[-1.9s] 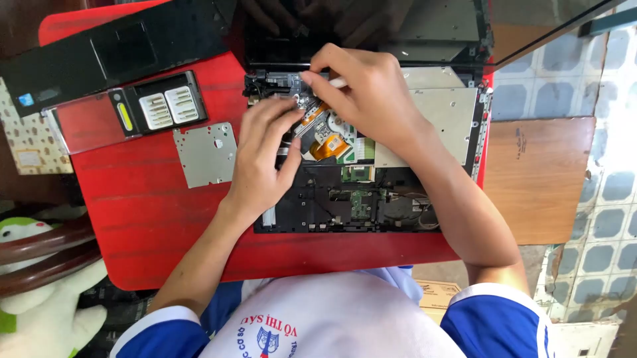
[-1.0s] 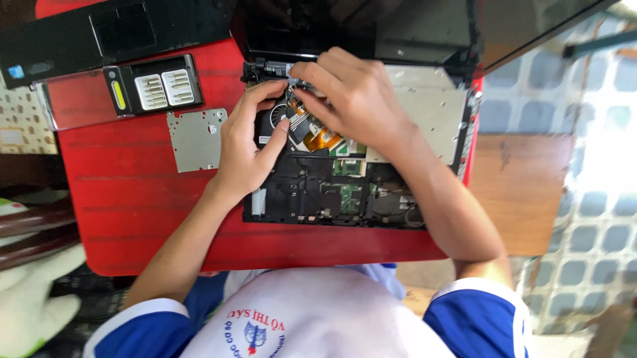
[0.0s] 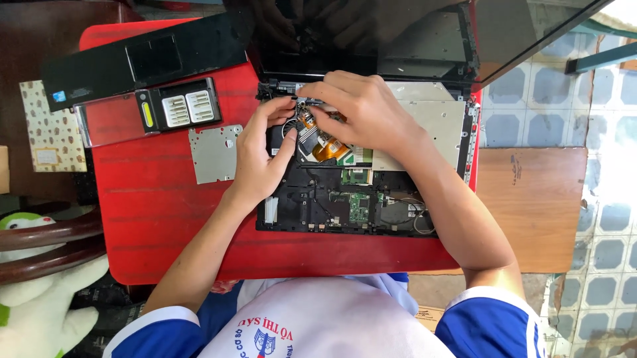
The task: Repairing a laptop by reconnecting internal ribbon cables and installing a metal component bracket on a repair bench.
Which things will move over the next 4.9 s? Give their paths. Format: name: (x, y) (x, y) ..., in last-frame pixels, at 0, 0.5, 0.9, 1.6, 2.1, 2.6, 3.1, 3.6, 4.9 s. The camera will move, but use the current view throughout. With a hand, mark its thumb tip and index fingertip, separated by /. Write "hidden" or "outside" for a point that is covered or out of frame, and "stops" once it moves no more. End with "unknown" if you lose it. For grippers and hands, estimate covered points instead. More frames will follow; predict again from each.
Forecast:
right hand: (311, 105)/(300, 96) (316, 101)/(304, 90) (311, 103)/(313, 98) (316, 100)/(310, 86) (316, 100)/(307, 91) (318, 100)/(306, 91) (319, 99)/(308, 87) (315, 98)/(313, 85) (317, 103)/(304, 95)

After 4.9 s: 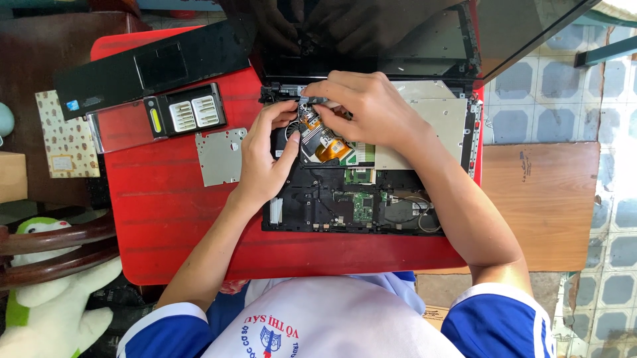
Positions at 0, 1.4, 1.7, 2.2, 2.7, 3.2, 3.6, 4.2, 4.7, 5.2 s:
right hand: (317, 103)/(304, 96) (322, 100)/(301, 88) (312, 106)/(304, 85) (317, 102)/(304, 89) (321, 101)/(301, 81) (319, 101)/(305, 84) stops

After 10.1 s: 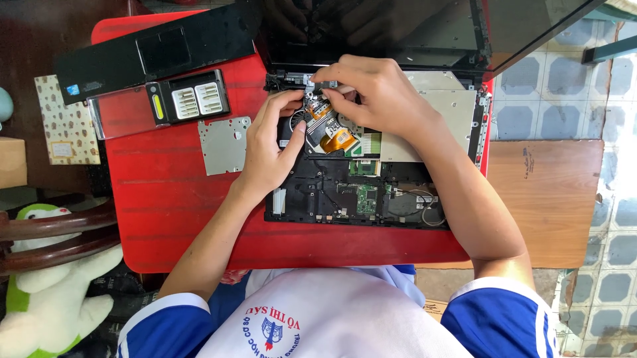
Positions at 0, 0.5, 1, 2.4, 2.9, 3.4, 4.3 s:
white precision screwdriver: (343, 89) (343, 87) (338, 89) (339, 81) (338, 84) (336, 86) (331, 88)
right hand: (327, 87)/(317, 80) (323, 89)/(319, 74) (328, 88)/(312, 77) (326, 79)/(314, 62) (325, 82)/(313, 67) (326, 82)/(311, 68) (320, 86)/(310, 75)

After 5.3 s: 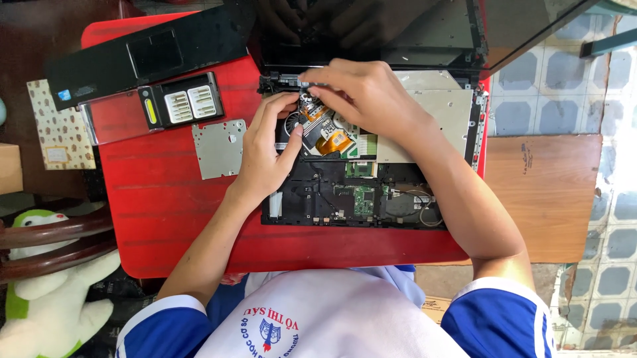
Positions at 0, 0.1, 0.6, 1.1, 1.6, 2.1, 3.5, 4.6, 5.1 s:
right hand: (314, 89)/(302, 76) (318, 86)/(302, 70) (311, 95)/(307, 81) (315, 90)/(302, 64) (308, 100)/(308, 91) (312, 93)/(307, 81) (313, 96)/(302, 70) (313, 92)/(308, 82) (319, 87)/(297, 69)

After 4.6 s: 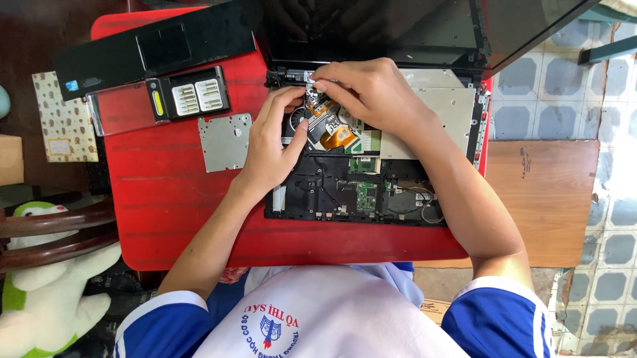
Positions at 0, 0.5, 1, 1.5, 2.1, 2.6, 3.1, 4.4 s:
white precision screwdriver: (340, 85) (334, 82) (357, 74) (345, 78) (330, 86) (332, 85) (333, 84) (341, 80)
right hand: (320, 86)/(315, 76) (325, 81)/(305, 62) (341, 64)/(328, 61) (329, 71)/(322, 66) (328, 82)/(315, 74) (316, 87)/(320, 78) (324, 82)/(312, 69) (321, 83)/(323, 74)

